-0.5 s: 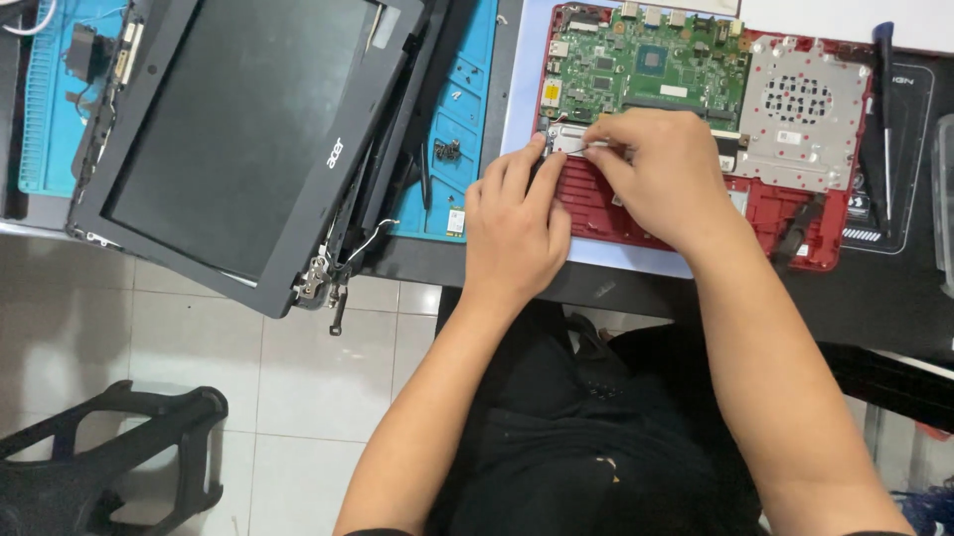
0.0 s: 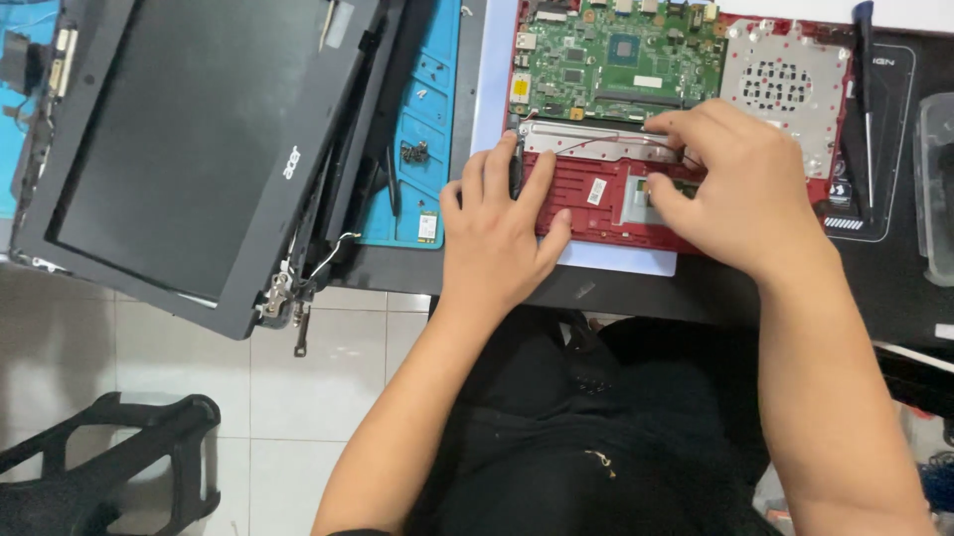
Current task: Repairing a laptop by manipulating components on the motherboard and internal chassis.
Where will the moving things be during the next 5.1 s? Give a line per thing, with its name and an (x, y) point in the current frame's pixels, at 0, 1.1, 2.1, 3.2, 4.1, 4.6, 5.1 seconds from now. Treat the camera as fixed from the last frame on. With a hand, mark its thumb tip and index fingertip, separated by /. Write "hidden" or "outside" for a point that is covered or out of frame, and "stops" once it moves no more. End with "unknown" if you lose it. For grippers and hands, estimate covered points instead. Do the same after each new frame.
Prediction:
thin red and black speaker wire: (608, 141) (588, 150) (600, 159) (633, 164) (656, 167) (655, 210) (671, 214)
left hand: (564, 214)/(545, 150) (587, 216)/(557, 150) (603, 226)/(569, 153) (637, 227)/(609, 165) (507, 216)/(515, 150) (514, 207)/(528, 161) (509, 206)/(530, 165)
right hand: (657, 165)/(652, 132) (606, 152)/(606, 145) (641, 173)/(616, 162) (664, 169)/(658, 163) (679, 187)/(681, 178) (678, 232)/(688, 219) (727, 238)/(741, 224)

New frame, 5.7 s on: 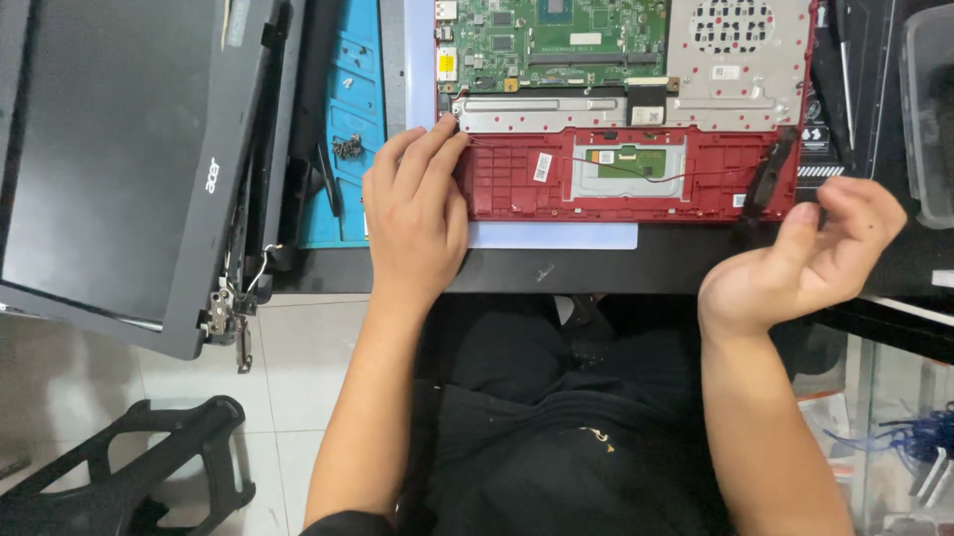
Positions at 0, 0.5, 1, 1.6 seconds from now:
black laptop speaker module: (769, 174) (770, 168) (769, 159) (795, 149)
thin red and black speaker wire: (632, 173) (632, 173) (626, 186) (629, 152)
right hand: (797, 209)/(818, 197) (747, 201)/(787, 180) (744, 194)/(775, 184) (765, 168)/(806, 163)

